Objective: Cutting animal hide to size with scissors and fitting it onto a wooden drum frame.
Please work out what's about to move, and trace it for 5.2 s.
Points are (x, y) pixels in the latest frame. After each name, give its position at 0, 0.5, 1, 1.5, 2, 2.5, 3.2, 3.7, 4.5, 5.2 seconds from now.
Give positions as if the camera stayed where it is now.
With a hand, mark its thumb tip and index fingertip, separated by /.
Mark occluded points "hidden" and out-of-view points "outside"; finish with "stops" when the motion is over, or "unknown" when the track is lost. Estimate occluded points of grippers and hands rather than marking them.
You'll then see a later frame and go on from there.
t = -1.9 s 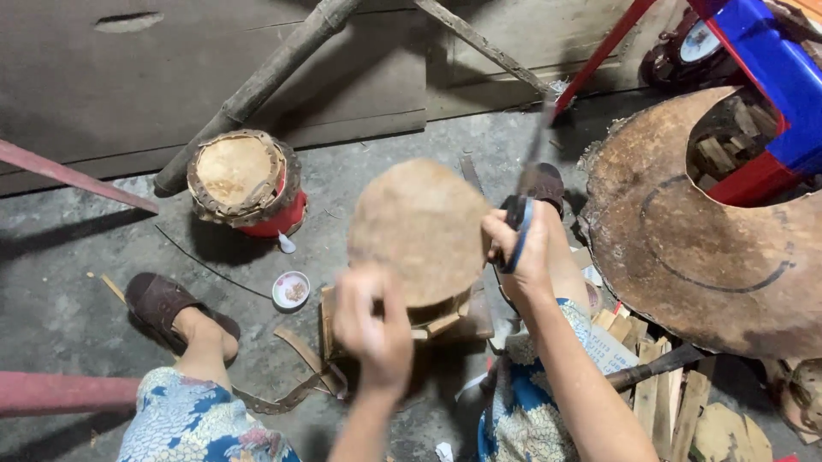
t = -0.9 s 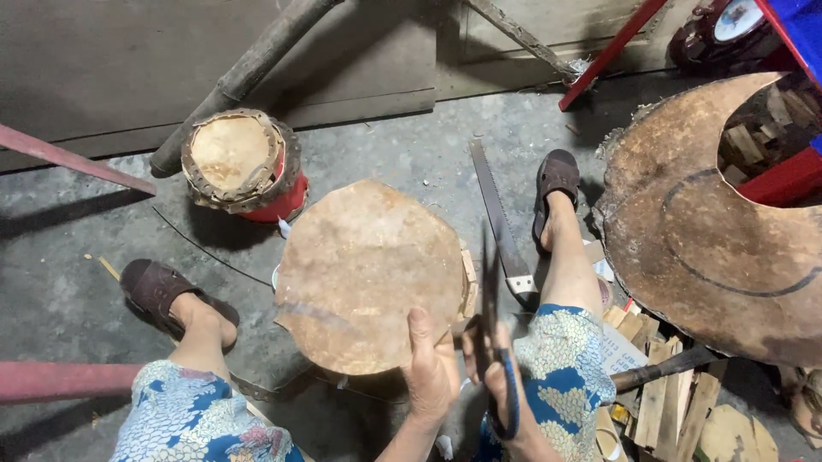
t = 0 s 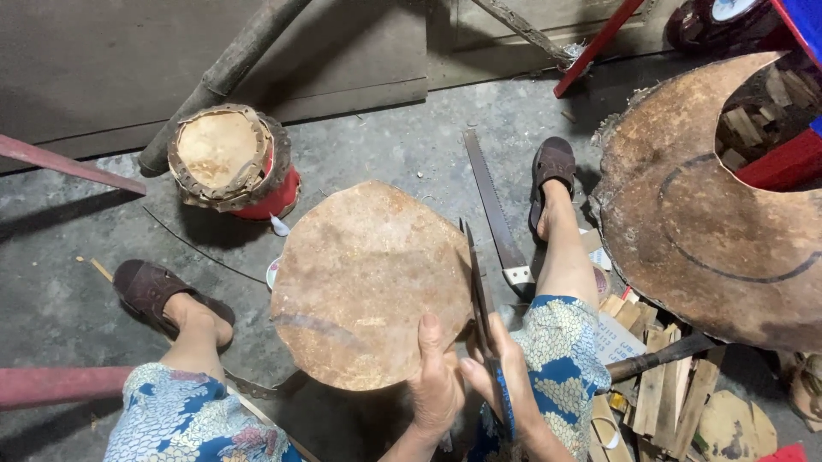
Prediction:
round piece of animal hide: (371, 285) (368, 281) (382, 275) (383, 273) (392, 275) (393, 274) (406, 274) (406, 269) (419, 271) (415, 263)
large scissors with dark blue handles: (485, 334) (483, 325) (495, 319) (496, 321) (503, 317) (505, 324) (517, 315) (514, 319) (520, 308) (568, 279)
left hand: (427, 322)/(430, 290) (430, 321)/(398, 287) (443, 325)/(388, 288) (440, 326)/(390, 286) (447, 328)/(408, 290) (444, 329)/(399, 287) (452, 333)/(421, 292) (447, 332)/(405, 285) (454, 333)/(438, 298) (442, 326)/(438, 294)
right hand: (463, 359)/(463, 339) (470, 360)/(469, 337) (480, 348)/(476, 317) (483, 350)/(480, 330) (495, 344)/(473, 312) (490, 344)/(492, 359) (507, 335)/(489, 333) (505, 341)/(501, 359) (520, 326)/(496, 334) (518, 297)/(520, 294)

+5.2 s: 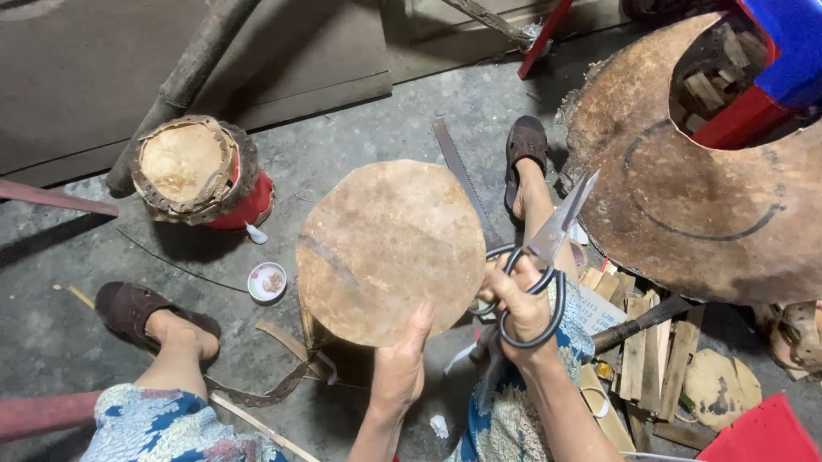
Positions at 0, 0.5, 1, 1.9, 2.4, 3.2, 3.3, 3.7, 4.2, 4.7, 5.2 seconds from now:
round piece of animal hide: (390, 253) (367, 251) (374, 254) (378, 253) (380, 252) (386, 259) stops
large scissors with dark blue handles: (539, 253) (517, 243) (450, 260) (448, 277) stops
left hand: (422, 312)/(416, 282) (375, 285)/(320, 252) (346, 281)/(306, 256) (316, 248)/(305, 229) (319, 253)/(317, 232) (327, 259)/(331, 242) (327, 260)/(331, 244) (329, 258)/(328, 242) (330, 260)/(323, 226) (440, 265)/(416, 223) (441, 265)/(415, 225)
right hand: (492, 276)/(494, 273) (495, 236)/(504, 254) (452, 275)/(475, 275) (457, 249)/(462, 222) (420, 265)/(447, 224) (436, 244)/(444, 214) (438, 245)/(443, 216) (438, 245)/(446, 215) (438, 243)/(444, 214) (439, 244)/(444, 214) (466, 229)/(468, 206)

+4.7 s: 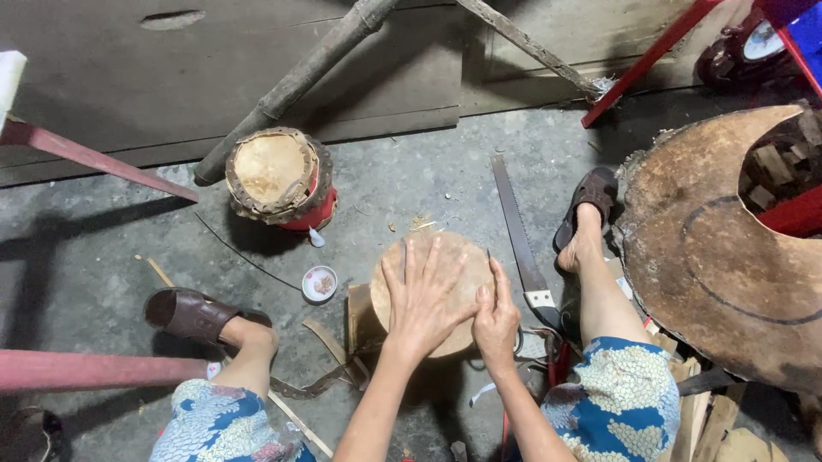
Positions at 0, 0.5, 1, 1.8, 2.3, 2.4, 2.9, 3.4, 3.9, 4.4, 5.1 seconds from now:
large scissors with dark blue handles: (516, 339) (516, 339) (516, 339) (516, 339) (516, 339) (516, 339) (516, 339) (516, 339) (516, 339) (492, 324) (505, 313)
left hand: (482, 307)/(461, 261) (483, 308)/(460, 262) (480, 305)/(458, 261) (453, 290)/(428, 247) (377, 283)/(371, 267) (376, 282)/(371, 267) (374, 280)/(370, 265) (375, 281)/(370, 267) (466, 302)/(457, 269) stops
right hand: (483, 287)/(492, 258) (511, 276)/(515, 253) (487, 282)/(493, 255) (486, 282)/(492, 255) (486, 280)/(490, 255) (485, 280)/(488, 255) (485, 279)/(489, 253) (471, 282)/(485, 255) (471, 285)/(484, 258) (478, 333)/(499, 319) (494, 312)/(497, 329)

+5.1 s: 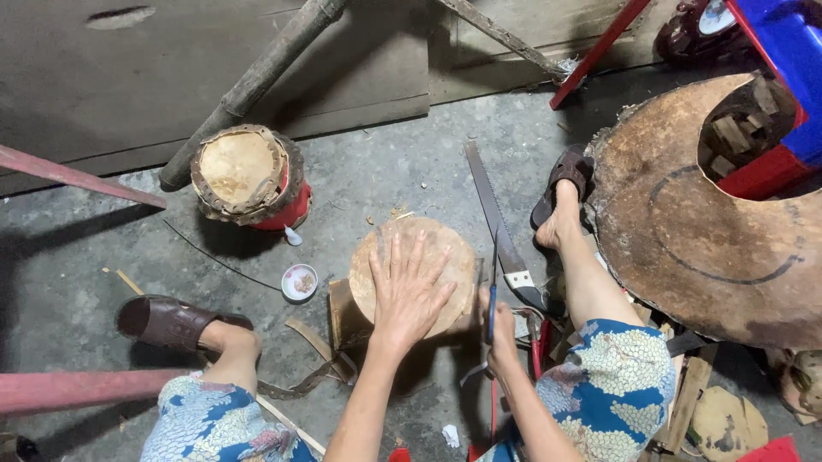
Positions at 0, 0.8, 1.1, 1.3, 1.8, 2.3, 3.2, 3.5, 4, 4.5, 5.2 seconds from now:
large scissors with dark blue handles: (492, 295) (489, 310) (490, 310) (489, 310) (489, 309) (489, 303) (490, 290) (498, 292) (480, 308) (472, 322) (460, 353)
left hand: (452, 286)/(444, 257) (453, 286)/(445, 250) (454, 287)/(445, 249) (454, 287)/(445, 250) (456, 290)/(446, 252) (457, 292)/(448, 258) (459, 294)/(449, 259) (457, 294)/(449, 260) (458, 291)/(449, 257) (459, 292)/(446, 258) (358, 266)/(355, 249)
right hand: (481, 295)/(485, 311) (486, 324)/(485, 329) (479, 326)/(490, 337) (480, 331)/(489, 343) (476, 325)/(491, 343) (479, 312)/(491, 343) (484, 299)/(500, 332) (490, 297)/(499, 333) (469, 313)/(488, 321) (476, 305)/(494, 308) (458, 264)/(471, 239)

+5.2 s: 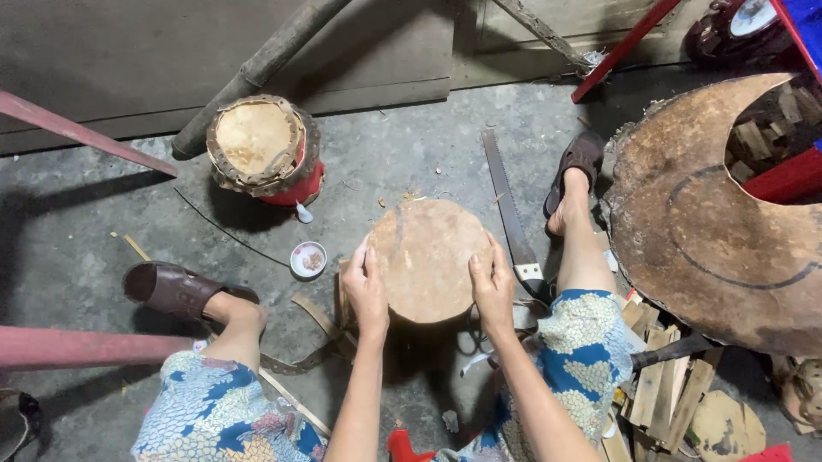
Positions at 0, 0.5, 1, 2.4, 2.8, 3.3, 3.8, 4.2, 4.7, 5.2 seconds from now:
small white floral bowl of nails: (308, 259) (308, 259) (308, 259) (308, 259) (308, 259) (308, 259) (308, 259) (308, 259) (300, 257) (290, 237)
left hand: (371, 253)/(369, 236) (366, 252)/(365, 234) (366, 251)/(367, 234) (365, 252)/(364, 231) (369, 250)/(367, 231) (376, 252)/(373, 232) (246, 269)/(242, 253) (291, 295)/(283, 293) (298, 273)/(298, 279) (287, 267)/(288, 256)
right hand: (472, 255)/(485, 231) (475, 254)/(480, 233) (474, 253)/(480, 232) (480, 255)/(492, 235) (466, 262)/(487, 234) (484, 251)/(489, 232) (528, 250)/(525, 237) (531, 269)/(534, 252) (546, 274)/(546, 258) (548, 280)/(542, 268)

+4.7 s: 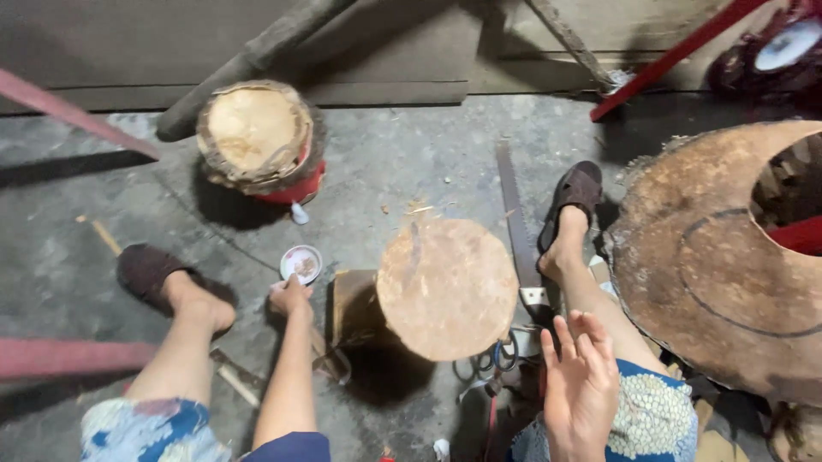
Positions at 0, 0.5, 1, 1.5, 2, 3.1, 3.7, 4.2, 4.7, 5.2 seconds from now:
small white floral bowl of nails: (301, 264) (294, 244) (435, 290) (535, 395) (534, 398) (532, 412) (529, 405) (534, 407) (526, 404) (511, 399)
left hand: (293, 275)/(293, 281) (283, 269)/(285, 257) (391, 291)/(388, 273) (461, 389)/(453, 349) (469, 393)/(460, 353) (473, 399)/(467, 368) stops
right hand: (587, 337)/(587, 317) (586, 343)/(578, 325) (567, 365)/(554, 343) (583, 443)/(509, 386) (558, 406)/(533, 375) (582, 399)/(558, 403) (600, 417)/(581, 390) (618, 451)/(530, 384) (515, 412)/(525, 404) (506, 392)/(510, 391)

